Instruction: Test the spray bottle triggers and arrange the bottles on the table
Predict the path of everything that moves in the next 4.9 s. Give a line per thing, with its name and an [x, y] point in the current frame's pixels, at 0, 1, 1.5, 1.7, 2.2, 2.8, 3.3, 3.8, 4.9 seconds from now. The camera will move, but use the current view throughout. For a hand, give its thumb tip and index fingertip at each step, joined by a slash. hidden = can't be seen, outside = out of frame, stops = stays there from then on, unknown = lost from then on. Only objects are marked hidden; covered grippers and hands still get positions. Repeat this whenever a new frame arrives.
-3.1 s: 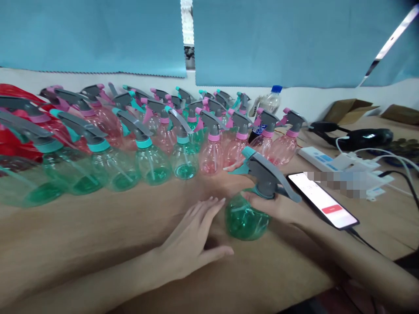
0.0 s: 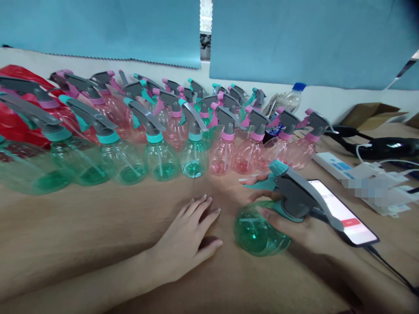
right hand: [262, 206]/[243, 197] [256, 203]/[241, 191] [257, 203]/[242, 182] [257, 201]/[242, 180] [257, 203]/[241, 170] [258, 202]/[243, 175] [257, 203]/[256, 199] [259, 200]/[251, 193] [258, 202]/[244, 181]

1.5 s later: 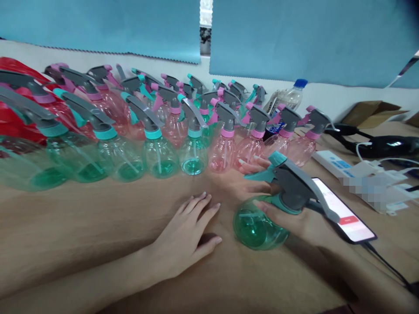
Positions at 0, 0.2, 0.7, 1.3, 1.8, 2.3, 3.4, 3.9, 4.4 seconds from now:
right hand: [257, 200]/[242, 179] [256, 198]/[241, 177] [256, 200]/[241, 167] [257, 199]/[243, 172] [257, 200]/[255, 197] [258, 198]/[251, 190] [257, 199]/[243, 179] [260, 197]/[245, 175] [261, 200]/[256, 199]

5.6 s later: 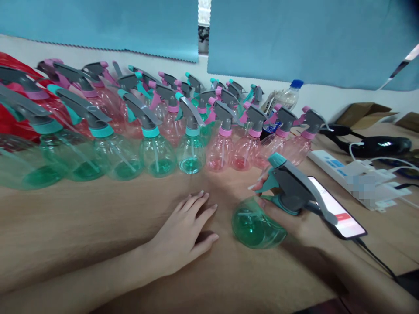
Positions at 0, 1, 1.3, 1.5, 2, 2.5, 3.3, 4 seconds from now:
green spray bottle with grey and teal trigger: [266, 213] [265, 213] [265, 213] [265, 213] [265, 213] [266, 213] [268, 222] hidden
right hand: [259, 196]/[254, 192] [255, 199]/[241, 182] [256, 199]/[244, 189] [258, 200]/[253, 201] [259, 201]/[257, 203] [261, 199]/[256, 201] [260, 208]/[241, 195] unknown

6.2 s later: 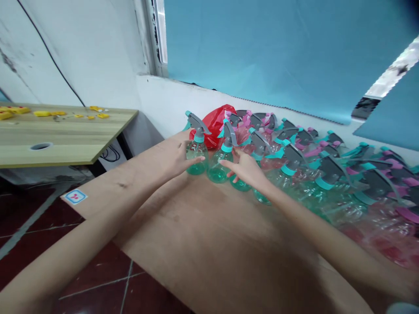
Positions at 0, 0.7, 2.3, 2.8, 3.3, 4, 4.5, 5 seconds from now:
green spray bottle with grey and teal trigger: [221, 160] [221, 169] outside outside outside outside outside outside
right hand: [218, 161]/[226, 150] [217, 174]/[227, 162] unknown

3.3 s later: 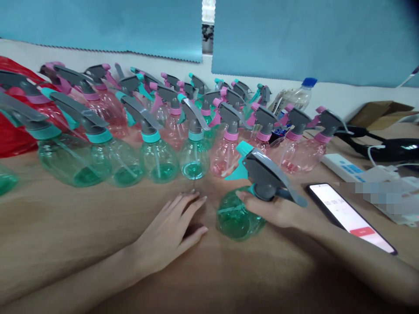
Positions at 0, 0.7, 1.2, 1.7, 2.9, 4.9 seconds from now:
right hand: [239, 191]/[245, 194] [239, 190]/[240, 185] [237, 189]/[232, 179] [238, 188]/[221, 168] [239, 188]/[239, 184] [233, 190]/[209, 174]

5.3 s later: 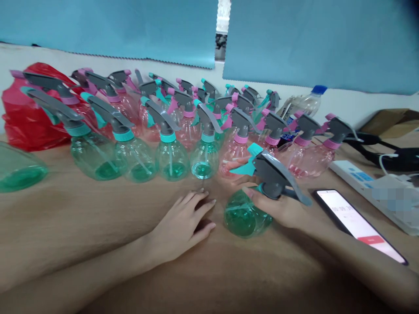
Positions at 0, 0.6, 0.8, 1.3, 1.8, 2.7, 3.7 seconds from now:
right hand: [244, 186]/[230, 189] [246, 187]/[233, 188] [246, 191]/[243, 199] [251, 187]/[246, 189] [246, 188]/[232, 186] [241, 189]/[223, 175] [243, 191]/[227, 183]

